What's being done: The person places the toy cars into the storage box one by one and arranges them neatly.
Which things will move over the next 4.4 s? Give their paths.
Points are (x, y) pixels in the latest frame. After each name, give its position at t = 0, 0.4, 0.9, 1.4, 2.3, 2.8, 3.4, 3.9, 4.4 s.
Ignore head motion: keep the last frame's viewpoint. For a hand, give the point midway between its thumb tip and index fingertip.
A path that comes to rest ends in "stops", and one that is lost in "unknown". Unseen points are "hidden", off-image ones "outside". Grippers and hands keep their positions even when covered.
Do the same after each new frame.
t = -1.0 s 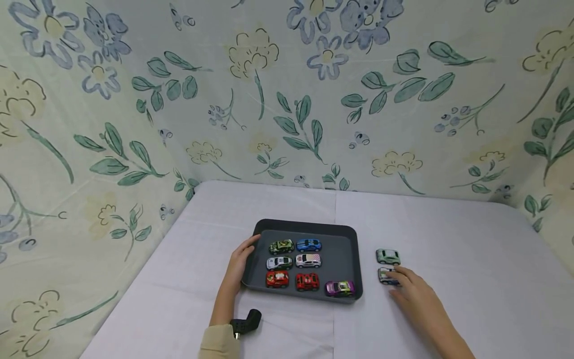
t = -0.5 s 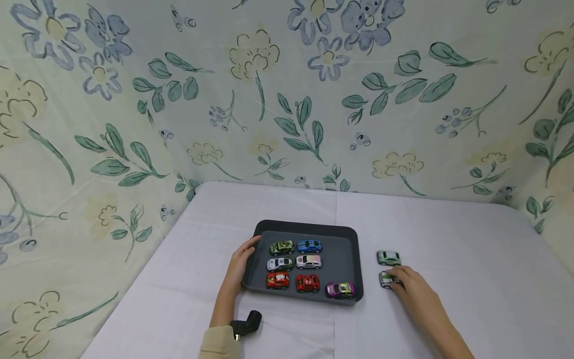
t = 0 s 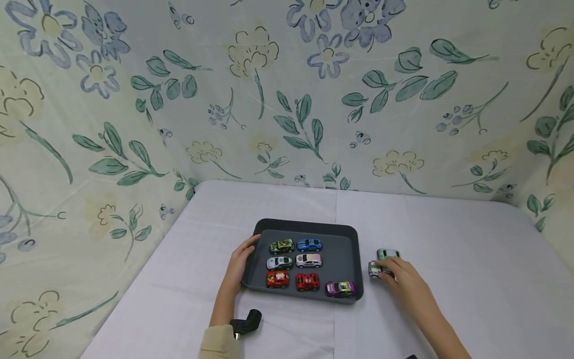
white toy car with green and blue markings: (380, 268) (362, 260) (341, 264) stops
right hand: (383, 270) (362, 262) (341, 265) (337, 268) (346, 258) (381, 247) (387, 255) (394, 257) (389, 253)

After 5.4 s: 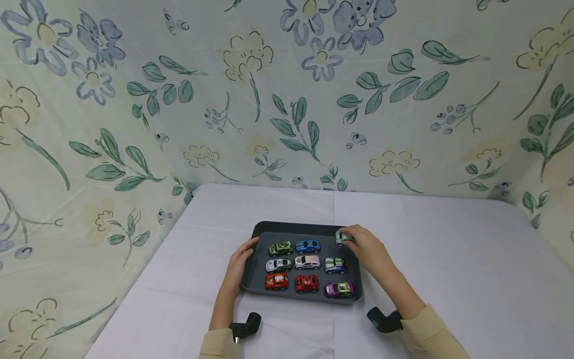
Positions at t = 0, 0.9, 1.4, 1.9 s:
pale mint green toy car: (346, 237) (336, 246) stops
right hand: (347, 238) (335, 245) (345, 243) (380, 244)

